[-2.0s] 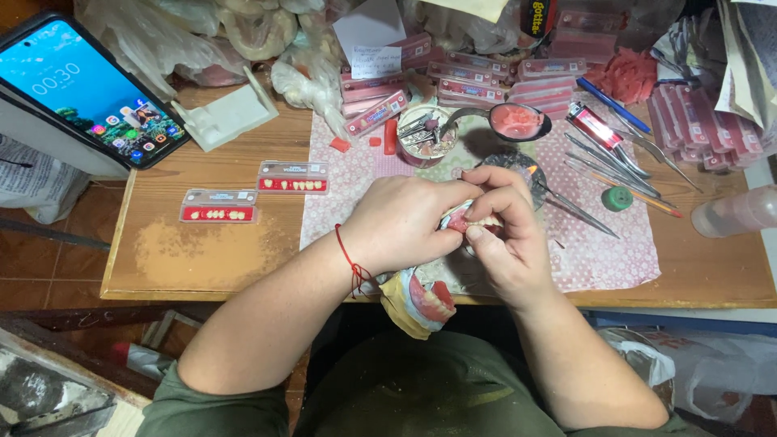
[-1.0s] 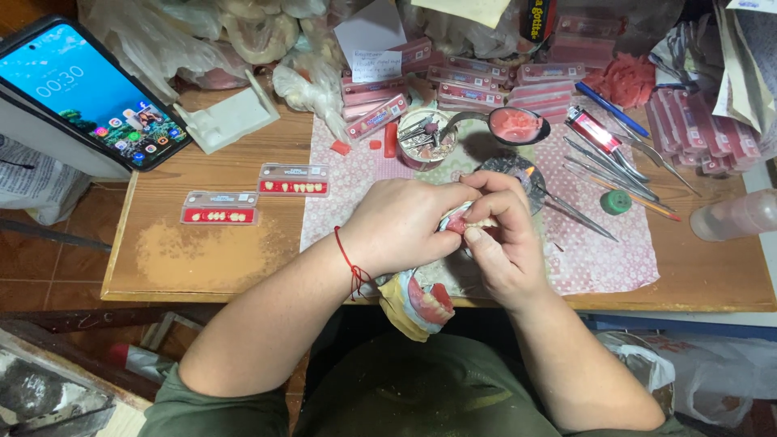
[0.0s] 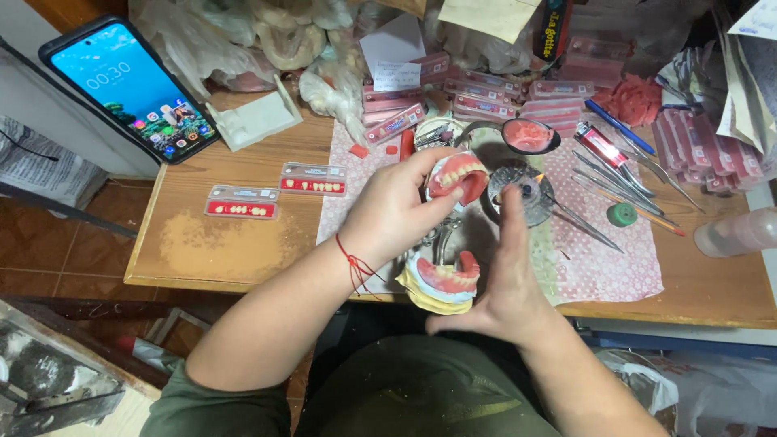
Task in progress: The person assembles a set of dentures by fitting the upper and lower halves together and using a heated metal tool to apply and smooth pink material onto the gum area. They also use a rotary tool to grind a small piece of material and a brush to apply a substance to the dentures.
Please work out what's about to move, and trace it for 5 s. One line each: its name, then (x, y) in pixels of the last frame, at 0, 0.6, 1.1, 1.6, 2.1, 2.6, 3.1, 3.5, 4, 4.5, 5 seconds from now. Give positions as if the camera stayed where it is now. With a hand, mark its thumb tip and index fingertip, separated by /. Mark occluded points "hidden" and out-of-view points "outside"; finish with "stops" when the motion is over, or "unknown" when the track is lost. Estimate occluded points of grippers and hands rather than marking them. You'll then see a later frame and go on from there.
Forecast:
denture set on hinged articulator: (447, 237) (450, 252) (453, 267) (460, 264) (464, 262) (465, 257) stops
left hand: (459, 194)/(463, 151) (431, 245)/(458, 181) (421, 233)/(466, 206) (422, 260)/(453, 212) (447, 271)/(471, 205) (452, 265)/(468, 203) (451, 267)/(468, 203) (451, 265)/(468, 203) (443, 245)/(456, 200) (448, 244)/(463, 201) (448, 246)/(462, 204)
right hand: (428, 330)/(520, 203) (451, 319)/(499, 193) (446, 309)/(468, 221) (448, 304)/(480, 226) (451, 298)/(481, 226) (448, 293)/(479, 224) stops

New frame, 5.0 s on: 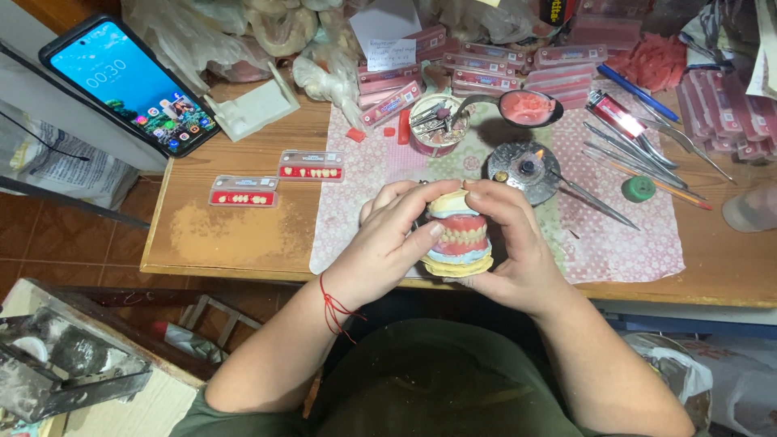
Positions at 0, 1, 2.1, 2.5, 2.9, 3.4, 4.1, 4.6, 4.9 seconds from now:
denture set on hinged articulator: (458, 234) (454, 229) (454, 219) stops
left hand: (438, 228)/(454, 184) (449, 224)/(472, 176) (451, 235)/(460, 164) (451, 233)/(460, 164) (452, 230)/(458, 163) (451, 229)/(458, 163) (455, 235)/(465, 168) stops
right hand: (441, 271)/(469, 198) (463, 264)/(483, 240) (451, 257)/(453, 244) (446, 258)/(452, 246) (445, 261)/(452, 246) (443, 261)/(453, 251) (448, 257)/(460, 250) stops

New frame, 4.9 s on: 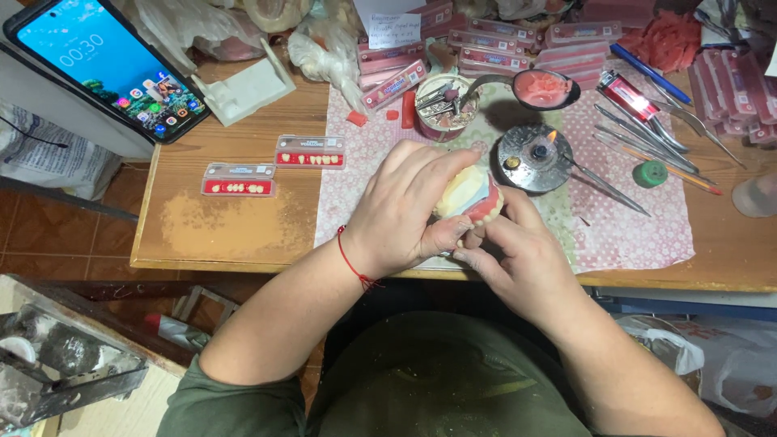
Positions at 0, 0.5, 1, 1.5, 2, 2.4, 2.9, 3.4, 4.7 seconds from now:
denture set on hinged articulator: (469, 203) (465, 207) (468, 207) (456, 207) (471, 237) (474, 240) (488, 233) stops
left hand: (471, 229)/(480, 154) (467, 228)/(477, 153) (462, 222)/(468, 157) (440, 194)/(454, 141) (452, 213)/(498, 166) (459, 232)/(491, 182) (452, 238)/(448, 226) (463, 237)/(459, 224) (460, 231)/(463, 225)
right hand: (458, 249)/(472, 244) (480, 255)/(507, 240) (577, 92)/(602, 90) (550, 216)/(567, 146) (466, 296)/(517, 176) (460, 295)/(492, 187) (470, 287)/(516, 188) (467, 288)/(515, 192) (466, 282)/(512, 190)

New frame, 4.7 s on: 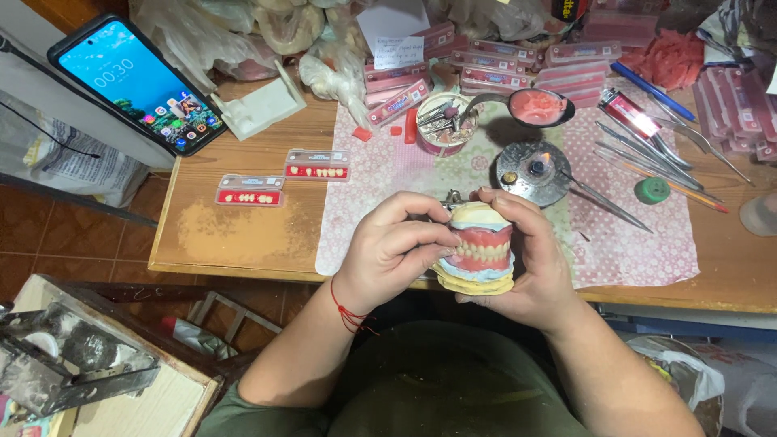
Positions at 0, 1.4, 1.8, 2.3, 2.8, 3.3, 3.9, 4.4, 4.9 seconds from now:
denture set on hinged articulator: (478, 248) (476, 249) (485, 256) (486, 268) (476, 245) (468, 246) (458, 208) (407, 139) (461, 204)
metal wax spatula: (609, 205) (609, 205) (609, 205) (609, 205) (609, 205) (609, 205) (609, 205) (591, 202) (609, 197)
left hand: (450, 244)/(453, 239) (465, 239)/(464, 210) (458, 236)/(474, 217) (437, 245)/(509, 170) (433, 232)/(517, 192) (422, 248)/(476, 198) (430, 194)/(450, 131) (378, 120)/(353, 49) (433, 184)/(434, 124)
right hand: (457, 294)/(502, 206) (455, 299)/(496, 206) (471, 309)/(513, 214) (480, 316)/(501, 221) (487, 280)/(518, 214) (478, 273)/(497, 228) (488, 248)/(509, 225) (614, 218)/(608, 222) (598, 184)/(592, 171)

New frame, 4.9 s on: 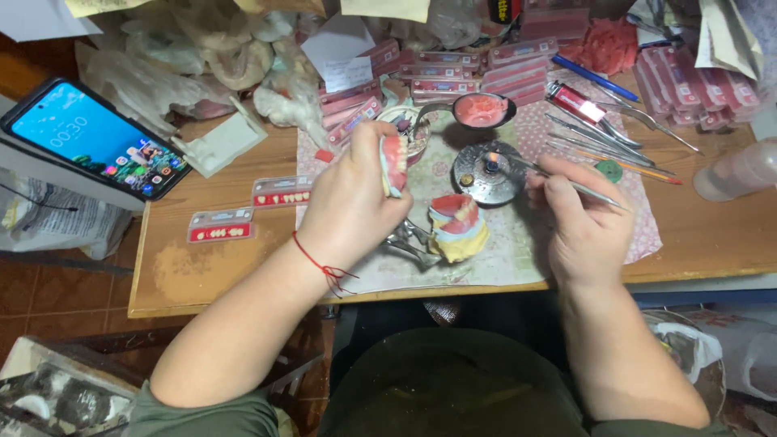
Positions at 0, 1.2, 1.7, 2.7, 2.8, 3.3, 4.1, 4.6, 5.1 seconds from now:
denture set on hinged articulator: (425, 209) (451, 244) (448, 247) (448, 250) stops
metal wax spatula: (566, 183) (566, 173) (565, 173) (568, 122) (564, 123) (561, 126) (560, 127) (561, 164) (563, 164)
left hand: (396, 193)/(388, 137) (434, 228)/(443, 176) (434, 224)/(444, 175) (429, 232)/(446, 181) (429, 231)/(446, 182) (429, 231)/(445, 182) (429, 231)/(446, 182) stops
right hand: (553, 173)/(546, 161) (583, 170)/(554, 165) (585, 170)/(557, 164) (575, 118)/(565, 113) (573, 122)/(565, 116) (573, 121)/(563, 120) (575, 120)/(554, 121) (584, 161)/(568, 158) (584, 160)/(566, 158)

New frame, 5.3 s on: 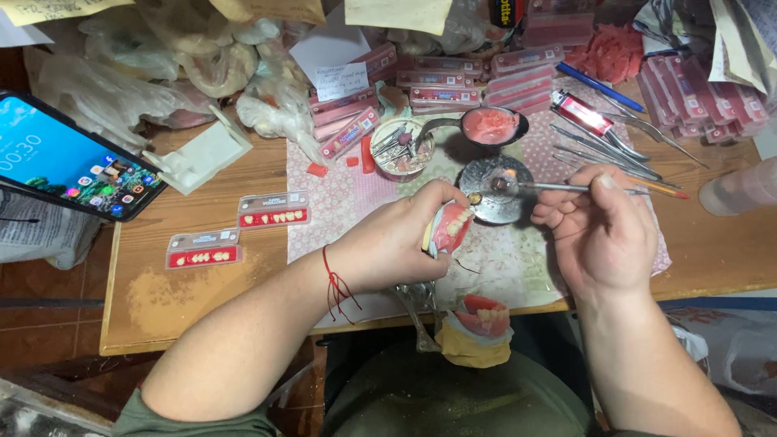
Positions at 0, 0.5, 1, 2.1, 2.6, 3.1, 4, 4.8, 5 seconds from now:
metal wax spatula: (575, 188) (548, 231) (550, 248) (582, 150) (573, 147) (581, 178) (555, 238) (537, 267) (541, 263)
right hand: (601, 181)/(578, 181) (558, 229)/(541, 226) (556, 253)/(537, 245) (594, 146)/(575, 139) (592, 139)/(563, 137) (600, 172)/(576, 168) (573, 234)/(547, 231) (554, 274)/(524, 261) (557, 269)/(524, 255)

